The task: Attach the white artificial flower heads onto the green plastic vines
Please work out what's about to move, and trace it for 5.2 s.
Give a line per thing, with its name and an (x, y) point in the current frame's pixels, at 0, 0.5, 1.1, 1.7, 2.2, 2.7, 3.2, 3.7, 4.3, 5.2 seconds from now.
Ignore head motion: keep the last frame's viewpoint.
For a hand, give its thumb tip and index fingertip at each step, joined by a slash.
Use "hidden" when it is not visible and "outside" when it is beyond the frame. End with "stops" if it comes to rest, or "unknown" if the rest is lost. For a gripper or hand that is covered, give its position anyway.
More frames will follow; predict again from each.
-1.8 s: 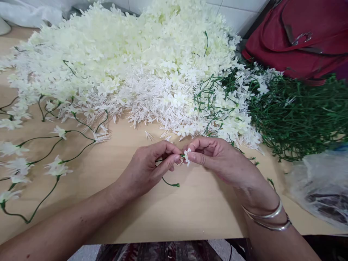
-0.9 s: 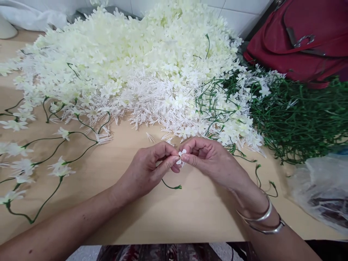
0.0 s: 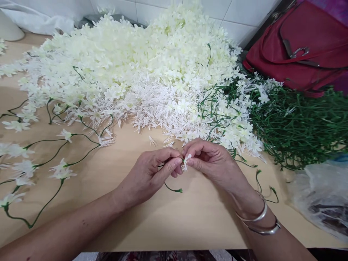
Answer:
green plastic stem: (167, 187) (172, 178) (188, 184) (185, 182) (156, 173) (154, 188) stops
white flower head with stamens: (186, 162) (185, 153) (199, 153) (198, 156) (178, 177) (180, 182) stops
white flower head: hidden hidden hidden hidden (171, 149) (173, 145) (176, 140) (182, 145) (185, 147) (204, 139)
white plastic stamen: hidden hidden hidden hidden (185, 166) (191, 149) (191, 147) (186, 145) (189, 141) hidden
left hand: (180, 160)/(183, 169) (180, 154)/(181, 167) (182, 152)/(180, 165) (181, 159)/(183, 167) (165, 172)/(158, 175) (167, 146)/(169, 149) (175, 137)/(168, 142) (183, 147)/(178, 150) (183, 152)/(179, 155) (154, 208)/(161, 204)
right hand: (184, 160)/(188, 162) (182, 156)/(185, 156) (186, 153)/(185, 147) (186, 160)/(189, 155) (188, 170)/(188, 166) (196, 150)/(192, 150) (194, 149)/(196, 148) (189, 151)/(185, 152) (188, 151)/(185, 154) (204, 139)/(210, 143)

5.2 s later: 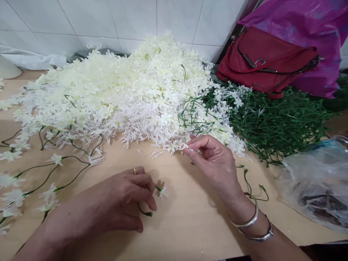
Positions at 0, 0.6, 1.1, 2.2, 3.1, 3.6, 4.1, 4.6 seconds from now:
green plastic stem: (140, 208) (156, 201) (160, 183) (157, 186) (158, 188) (158, 191) (158, 193) (157, 196)
white flower head with stamens: (164, 192) (170, 213) (177, 183) (182, 178) (179, 187) (177, 189) (175, 192) (176, 196)
white flower head: (184, 147) (183, 148) (177, 161) (166, 164) (168, 162) (169, 167) (170, 169) (167, 170)
left hand: (145, 222)/(151, 217) (162, 175)/(173, 180) (163, 161)/(161, 165) (164, 163)/(163, 168) (165, 163)/(164, 169) (166, 166)/(165, 172) (166, 169)/(166, 175) (167, 170)/(165, 178)
right hand: (185, 148)/(190, 151) (185, 146)/(186, 147) (176, 161)/(182, 159) (165, 162)/(173, 164) (169, 164)/(170, 160) (166, 167)/(171, 168) (167, 169)/(171, 171) (165, 170)/(171, 173)

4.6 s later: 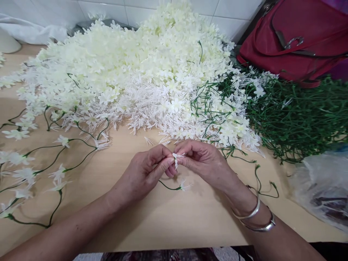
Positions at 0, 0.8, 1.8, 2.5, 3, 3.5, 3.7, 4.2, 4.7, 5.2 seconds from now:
green plastic stem: (164, 185) (90, 154) stops
white flower head with stamens: (184, 186) (71, 176) stops
white flower head: (176, 159) (62, 156) stops
white flower head: hidden hidden (162, 136) (167, 141) (166, 137) (167, 138) (167, 138) (173, 145) (176, 146) (175, 148)
white plastic stamen: hidden hidden (173, 146) (188, 140) (192, 139) (199, 139) (189, 139) (176, 145) (178, 145) (179, 144)
left hand: (176, 160)/(174, 167) (168, 148)/(169, 144) (160, 138)/(158, 133) (166, 139)/(161, 142) (166, 137)/(161, 141) (166, 137)/(161, 141) (166, 137)/(161, 141) (169, 146)/(168, 148) (175, 151)/(174, 152) (173, 148)/(173, 147)
right hand: (176, 159)/(181, 163) (184, 140)/(180, 127) (179, 148)/(176, 144) (191, 142)/(193, 145) (187, 141)/(189, 136) (192, 138)/(185, 134) (187, 142)/(185, 133) (174, 152)/(176, 154) (176, 151)/(177, 153) (179, 149)/(185, 149)

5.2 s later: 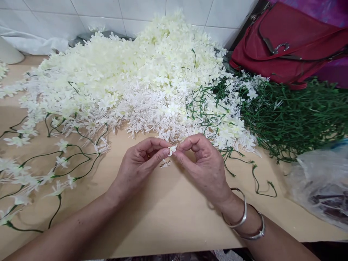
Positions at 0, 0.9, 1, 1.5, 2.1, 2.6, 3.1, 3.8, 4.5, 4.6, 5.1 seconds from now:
white flower head: (172, 150) (173, 156) (175, 154) (178, 150) (183, 145) (182, 145) (184, 145) (187, 143) (185, 152) (183, 157) (175, 162)
white plastic stamen: (176, 146) (177, 154) (179, 153) hidden hidden hidden hidden hidden hidden hidden hidden
green plastic stem: hidden hidden hidden hidden hidden hidden hidden (134, 172) (161, 176) (162, 176) (165, 178)
green plastic stem: hidden hidden hidden hidden hidden hidden hidden (158, 140) (147, 139) stops
white flower head: hidden hidden hidden hidden hidden (153, 117) (149, 128) (142, 145) (153, 147) stops
left hand: (170, 150)/(170, 149) (174, 153)/(172, 156) (172, 152)/(171, 153) (162, 144)/(164, 137) (169, 109)/(169, 109) (172, 109)/(173, 107) (181, 107)/(188, 111) (157, 120)/(159, 119) (169, 155)/(167, 157) (168, 155)/(166, 158) (169, 161)/(169, 162)
right hand: (176, 151)/(182, 151) (176, 155)/(173, 157) (179, 153)/(177, 158) (184, 148)/(181, 152) (193, 143)/(189, 148) (191, 143)/(187, 148) (192, 142)/(188, 147) (197, 141)/(193, 145) (184, 151)/(186, 151) (181, 154)/(183, 154) (172, 161)/(179, 161)

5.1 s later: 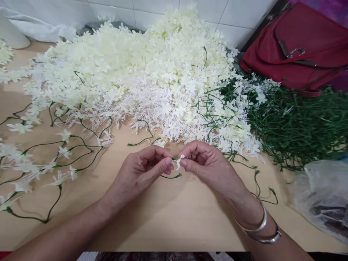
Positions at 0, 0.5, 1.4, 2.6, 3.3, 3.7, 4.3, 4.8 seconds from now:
white flower head: (179, 161) (181, 162) (176, 166) (178, 168) (181, 170) (160, 153) hidden hidden
green plastic stem: (167, 177) (168, 180) (169, 183) (170, 175) (170, 187) (164, 165) stops
left hand: (173, 160)/(172, 161) (173, 162)/(172, 163) (173, 166)/(172, 169) (173, 165)/(174, 170) (175, 166)/(177, 172) (115, 118)/(138, 117) (159, 149)/(160, 144) (160, 148)/(164, 143)
right hand: (177, 160)/(183, 160) (178, 160)/(183, 160) (173, 163)/(178, 165) (177, 164)/(180, 167) (177, 172)/(183, 163) (175, 158)/(180, 161) (172, 160)/(171, 161) (183, 150)/(181, 151)

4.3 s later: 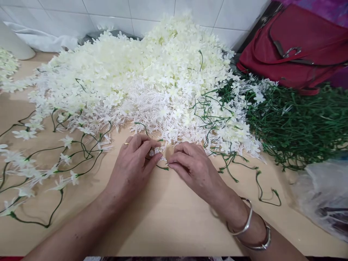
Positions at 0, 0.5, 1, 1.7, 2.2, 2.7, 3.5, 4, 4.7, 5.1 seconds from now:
white flower head: (156, 151) (162, 144) (175, 150) (167, 147) (176, 154) (176, 154) (178, 150) (176, 152) (176, 151) (179, 152)
left hand: (158, 152)/(159, 146) (158, 151)/(162, 145) (167, 156)/(172, 154) (167, 149)/(162, 145) (170, 161)/(176, 159) (175, 162)/(175, 156) (174, 157)/(173, 159) (173, 151)/(171, 153) (174, 154)/(173, 153) (174, 154)/(175, 156)
right hand: (171, 162)/(170, 164) (181, 153)/(179, 153) (179, 155)/(181, 156) (182, 154)/(184, 156) (179, 157)/(182, 162) (180, 155)/(182, 161) (178, 156)/(182, 158) (182, 154)/(185, 151) (180, 155)/(180, 163) (183, 154)/(185, 166)

